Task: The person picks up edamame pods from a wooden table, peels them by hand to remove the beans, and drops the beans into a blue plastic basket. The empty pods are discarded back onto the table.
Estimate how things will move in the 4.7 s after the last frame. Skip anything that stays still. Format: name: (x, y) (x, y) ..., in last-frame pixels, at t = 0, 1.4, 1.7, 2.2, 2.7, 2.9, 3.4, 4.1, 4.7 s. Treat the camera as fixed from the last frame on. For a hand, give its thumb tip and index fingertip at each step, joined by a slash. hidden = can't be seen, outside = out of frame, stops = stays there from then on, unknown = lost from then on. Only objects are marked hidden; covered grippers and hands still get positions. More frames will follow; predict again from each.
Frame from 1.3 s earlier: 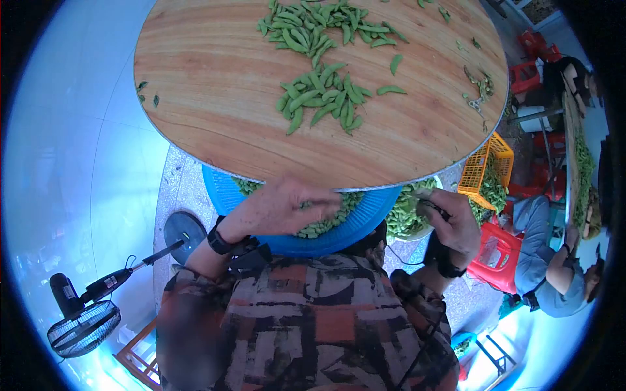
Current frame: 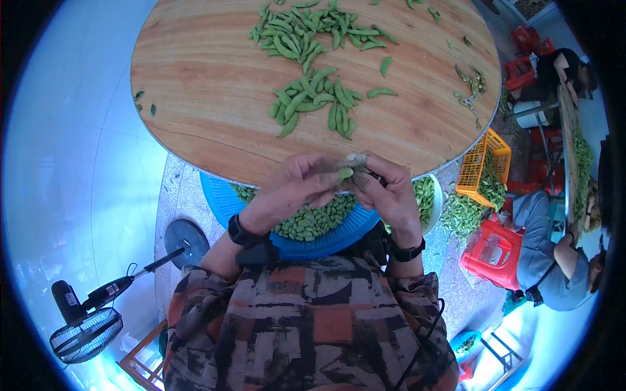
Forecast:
green edamame pod: (345, 173) (330, 165) (390, 179) hidden hidden hidden hidden hidden hidden
green edamame pod: hidden hidden hidden hidden (332, 126) (336, 147) (354, 150) (358, 155) (359, 158)
small black peeling tool: (377, 177) (359, 183) (422, 187) (422, 192) (384, 163) (375, 164) (376, 169) (380, 173) (381, 173)
left hand: (337, 181)/(344, 175) (320, 163)/(338, 151) (332, 213)/(341, 208) (327, 121)/(328, 109) (323, 133)/(322, 123) (332, 151)/(332, 151) (336, 157)/(335, 154) (340, 157)/(348, 159) (346, 164)/(351, 164)
right hand: (354, 188)/(343, 172) (345, 171)/(337, 160) (406, 182)/(398, 170) (411, 187)/(405, 173) (365, 157)/(359, 144) (359, 154)/(346, 147) (355, 162)/(346, 157) (361, 169)/(353, 153) (358, 174)/(354, 154)

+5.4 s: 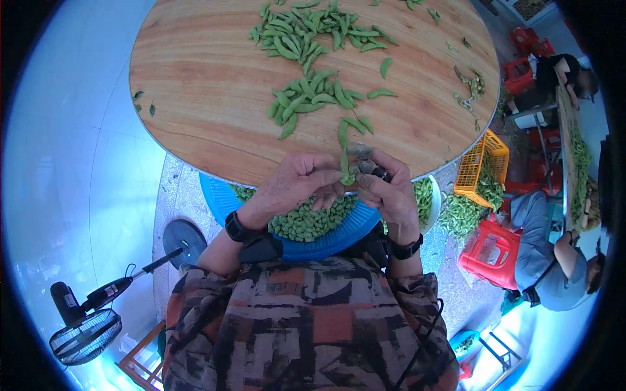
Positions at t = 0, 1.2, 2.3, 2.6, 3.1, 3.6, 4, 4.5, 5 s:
green edamame pod: (342, 134) (352, 140) (355, 163) (349, 162) (345, 154) (341, 153) (344, 166) (342, 160) hidden
small black peeling tool: (380, 174) (443, 188) (392, 183) (373, 182) (360, 178) (359, 182) (367, 178) (377, 173) (449, 195)
left hand: (339, 174)/(343, 185) (335, 141)/(350, 133) (335, 163)/(342, 166) (349, 165)/(342, 159) (338, 150)/(355, 148) (343, 168)/(352, 150) (332, 168)/(346, 169) (328, 163)/(348, 151) (341, 127)/(354, 118)
right hand: (361, 178)/(350, 152) (430, 184)/(427, 175) (368, 167)/(356, 161) (357, 177)/(353, 174) (353, 170)/(353, 163) (352, 167)/(352, 150) (362, 166)/(355, 169) (360, 168)/(353, 160) (438, 192)/(431, 178)

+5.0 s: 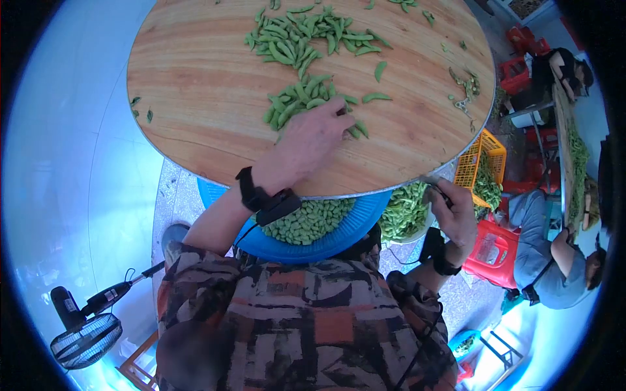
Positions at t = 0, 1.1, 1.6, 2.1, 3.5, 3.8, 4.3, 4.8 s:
green edamame pod: (352, 130) (350, 156) (349, 149) (351, 145) (340, 170) (337, 172) (373, 203) hidden
small black peeling tool: (444, 196) hidden (374, 163) (377, 163) (376, 169) (361, 173) (407, 188) (448, 180)
left hand: (336, 131)/(349, 123) (342, 153)/(346, 153) (343, 147)/(340, 151) (344, 154)/(349, 150) (323, 176)/(331, 171) (333, 175)/(332, 162) (323, 223)/(328, 221) (353, 130)/(363, 123)
right hand: (433, 194)/(426, 180) (363, 154)/(354, 152) (356, 158)/(353, 148) (364, 149)/(358, 141) (353, 173)/(349, 145) (349, 172)/(343, 139) (387, 192)/(377, 173) (436, 176)/(435, 167)

